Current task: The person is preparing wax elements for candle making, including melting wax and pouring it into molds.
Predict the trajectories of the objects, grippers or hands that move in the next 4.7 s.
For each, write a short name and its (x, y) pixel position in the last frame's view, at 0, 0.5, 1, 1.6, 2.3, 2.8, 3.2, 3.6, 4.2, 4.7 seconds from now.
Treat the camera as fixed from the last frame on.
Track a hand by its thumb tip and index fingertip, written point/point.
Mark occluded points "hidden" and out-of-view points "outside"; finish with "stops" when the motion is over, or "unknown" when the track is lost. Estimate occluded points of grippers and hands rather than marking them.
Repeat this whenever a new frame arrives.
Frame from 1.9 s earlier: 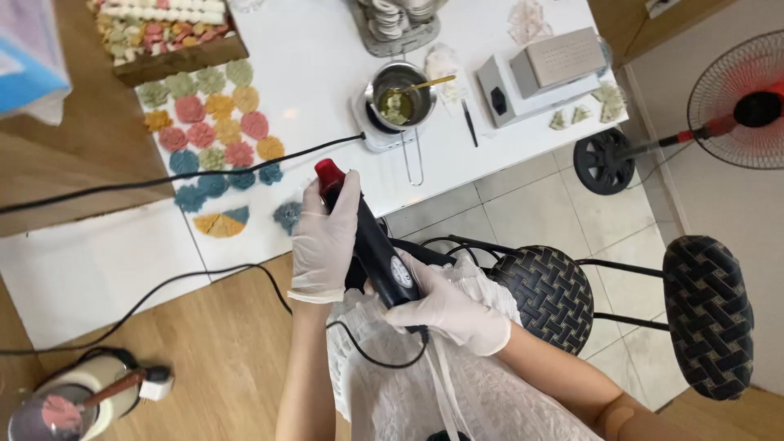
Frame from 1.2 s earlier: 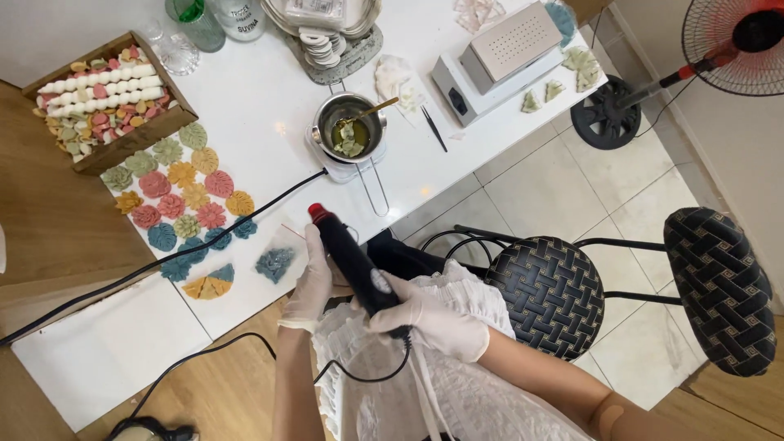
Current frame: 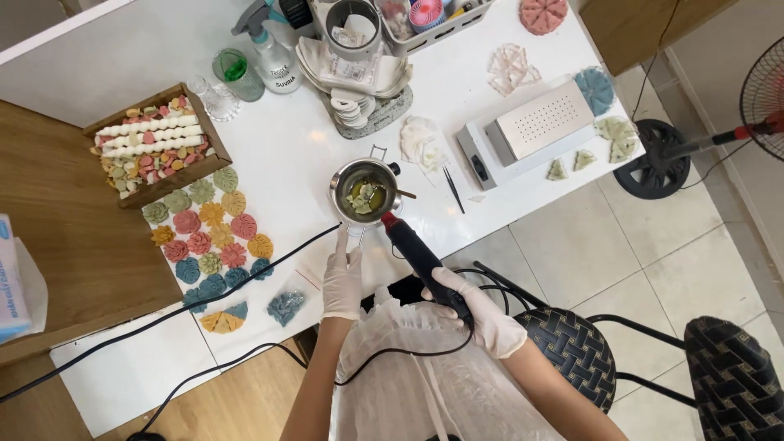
black heat gun with red nozzle: (423, 261) (428, 252) (424, 259) (434, 261) (435, 266) (433, 263) (437, 262) (442, 262) (433, 267) (444, 260)
left hand: (359, 252)/(340, 223) (358, 247)/(341, 219) (357, 245)/(339, 216) (354, 245)/(342, 215) (350, 246)/(339, 216) (351, 245)/(339, 214) (351, 244)/(340, 214) (353, 246)/(342, 214) (351, 243)/(339, 212) (343, 242)/(336, 209)
right hand: (438, 270)/(431, 298) (441, 258)/(434, 286) (437, 262)/(431, 292) (451, 265)/(431, 278) (448, 266)/(437, 288) (449, 266)/(430, 280) (454, 265)/(432, 275) (453, 260)/(449, 291) (452, 268)/(432, 283) (458, 259)/(453, 290)

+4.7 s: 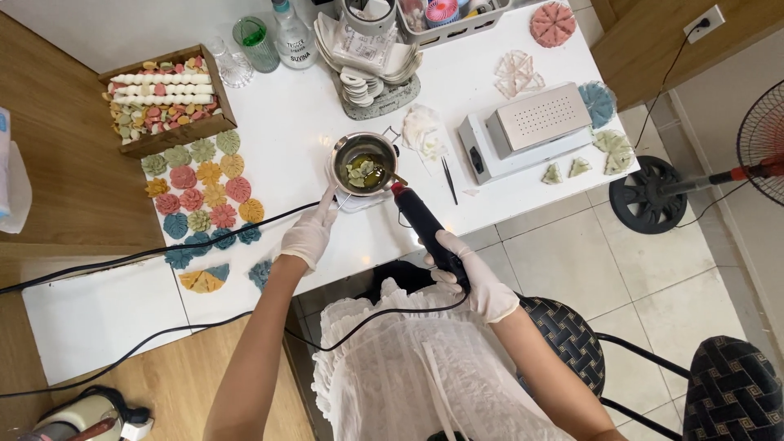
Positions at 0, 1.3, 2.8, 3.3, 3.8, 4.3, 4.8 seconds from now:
left hand: (334, 215)/(330, 182) (330, 211)/(328, 183) (331, 210)/(331, 181) (332, 211)/(331, 182) (334, 214)/(333, 183) (349, 220)/(340, 190) (354, 222)/(343, 195)
right hand: (441, 231)/(434, 262) (436, 234)/(429, 267) (442, 231)/(428, 245) (436, 234)/(431, 263) (429, 241)/(423, 272) (434, 238)/(427, 264) (439, 229)/(432, 253)

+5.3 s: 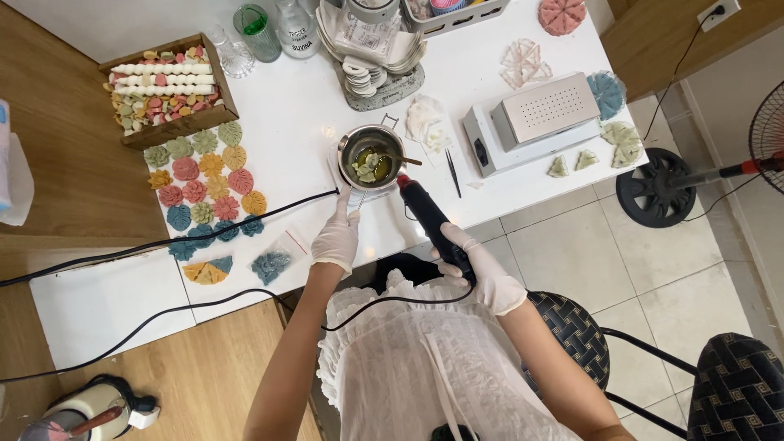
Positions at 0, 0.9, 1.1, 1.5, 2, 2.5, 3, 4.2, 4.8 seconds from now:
black heat gun with red nozzle: (435, 225) (414, 213) (401, 213) (395, 206) (382, 234) (387, 234) (391, 233) (384, 233) (393, 232)
left hand: (355, 214)/(345, 185) (340, 210)/(335, 180) (334, 204)/(333, 171) (346, 204)/(341, 174) (386, 219)/(396, 211) (396, 203)/(416, 201) (408, 204)/(420, 197) (414, 202)/(425, 196) (407, 205)/(422, 194)
right hand: (447, 225)/(438, 242) (432, 212)/(408, 227) (418, 205)/(395, 227) (413, 195)/(389, 217) (395, 231)/(381, 264) (397, 233)/(382, 253) (401, 230)/(385, 249) (392, 228)/(381, 252) (403, 227)/(386, 249)

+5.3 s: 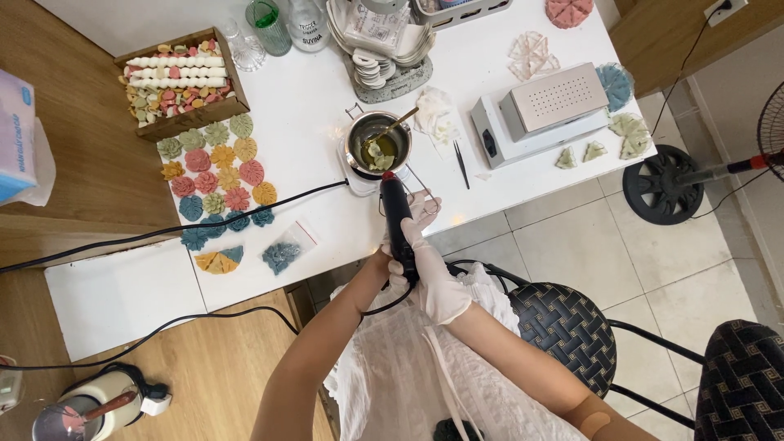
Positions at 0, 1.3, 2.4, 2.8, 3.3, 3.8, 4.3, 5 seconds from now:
black heat gun with red nozzle: (399, 224) (385, 225) (410, 224) (418, 220) (372, 221) (368, 224) stops
left hand: (409, 197)/(428, 192) (415, 201)/(427, 195) (408, 200)/(431, 197) (410, 203)/(426, 196) (431, 198)/(437, 195) (432, 191)/(440, 191) stops
right hand: (409, 219)/(392, 246) (394, 221)/(381, 253) (423, 224)/(403, 254) (432, 214)/(413, 230) (377, 214)/(371, 235) (372, 218)/(362, 238) (370, 220)/(358, 245) (368, 222)/(354, 252)

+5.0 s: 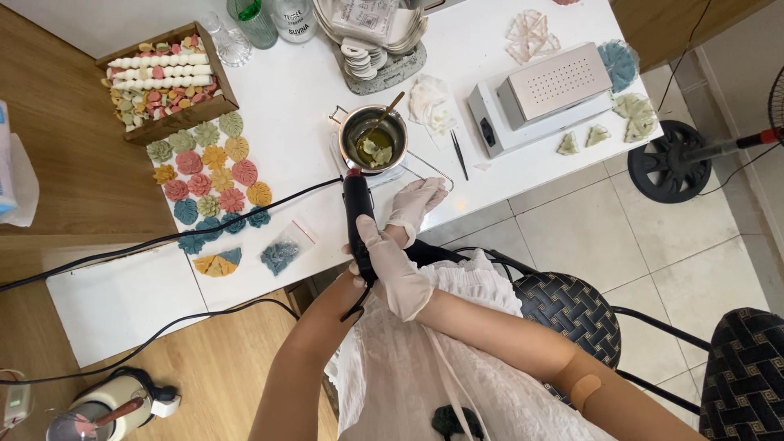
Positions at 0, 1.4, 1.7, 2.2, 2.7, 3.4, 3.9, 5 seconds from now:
black heat gun with red nozzle: (360, 222) (359, 211) (365, 207) (401, 207) (451, 193) (439, 204) (439, 205) (445, 212)
left hand: (434, 181)/(437, 182) (435, 182)/(439, 183) (435, 182)/(440, 184) (411, 200)/(415, 199) (327, 208)/(327, 179) (301, 193)/(317, 164) (290, 183)/(312, 155) (337, 190)/(344, 191)
right hand: (364, 217)/(351, 249) (364, 202)/(354, 226) (370, 199)/(360, 222) (421, 201)/(403, 218) (465, 195)/(457, 210) (454, 205)/(446, 220) (457, 206)/(447, 224) (463, 212)/(453, 249)

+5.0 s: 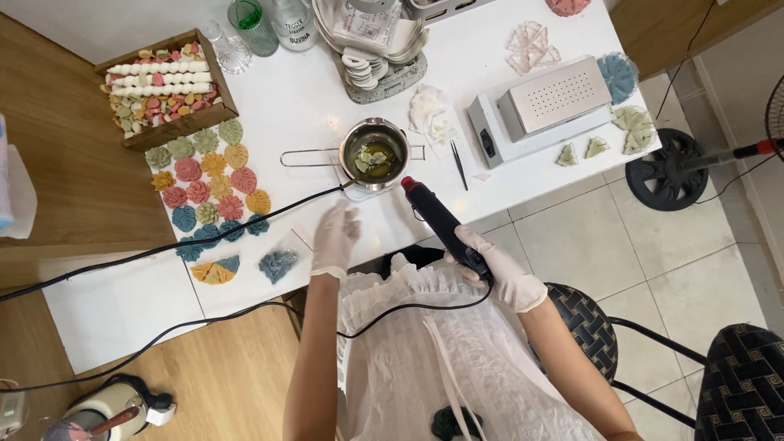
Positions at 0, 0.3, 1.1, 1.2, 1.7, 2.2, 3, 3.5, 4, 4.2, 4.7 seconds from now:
small gold spoon: (355, 179) (355, 179) (355, 179) (355, 179) (364, 156) (374, 157) (355, 175) stops
left hand: (336, 201)/(343, 202) (370, 188)/(376, 186) (376, 186)/(379, 186) (375, 185)/(382, 187) (359, 157)/(366, 157) (372, 154)/(360, 154) (334, 137)/(338, 145) (329, 174)/(335, 165) (311, 199)/(332, 210) (306, 200)/(334, 212) (299, 146)/(307, 154)

